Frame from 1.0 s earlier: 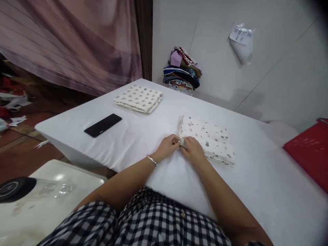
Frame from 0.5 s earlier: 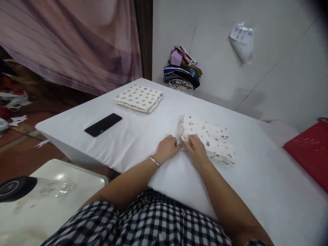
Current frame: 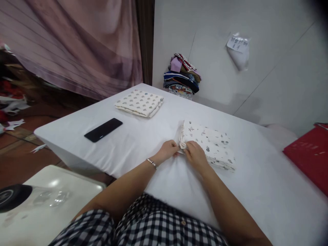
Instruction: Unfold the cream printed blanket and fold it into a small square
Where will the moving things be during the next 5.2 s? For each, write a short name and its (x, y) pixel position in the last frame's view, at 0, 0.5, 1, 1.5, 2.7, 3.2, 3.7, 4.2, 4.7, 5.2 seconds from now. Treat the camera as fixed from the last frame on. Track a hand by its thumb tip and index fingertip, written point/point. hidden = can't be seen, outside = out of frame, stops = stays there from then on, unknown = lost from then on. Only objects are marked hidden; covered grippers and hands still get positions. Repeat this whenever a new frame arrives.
cream blanket with small animal print: (208, 144) (208, 144) (209, 145) (210, 146) (205, 143) (205, 144) (209, 153) (206, 153) (210, 152) (211, 152)
left hand: (180, 149)/(177, 148) (179, 146)/(179, 143) (184, 152)/(178, 154) (183, 148)/(179, 146) (181, 146)/(176, 140) (181, 148)/(176, 141) (182, 156)/(179, 148) (182, 159)/(178, 149) (181, 159)/(178, 152) (184, 156)/(180, 157)
right hand: (185, 149)/(183, 147) (182, 152)/(183, 147) (188, 147)/(189, 147) (187, 149)/(186, 148) (201, 164)/(200, 153) (236, 159)/(233, 164) (234, 167)/(235, 168) (213, 148)/(210, 138) (189, 149)/(188, 141) (188, 150)/(189, 140)

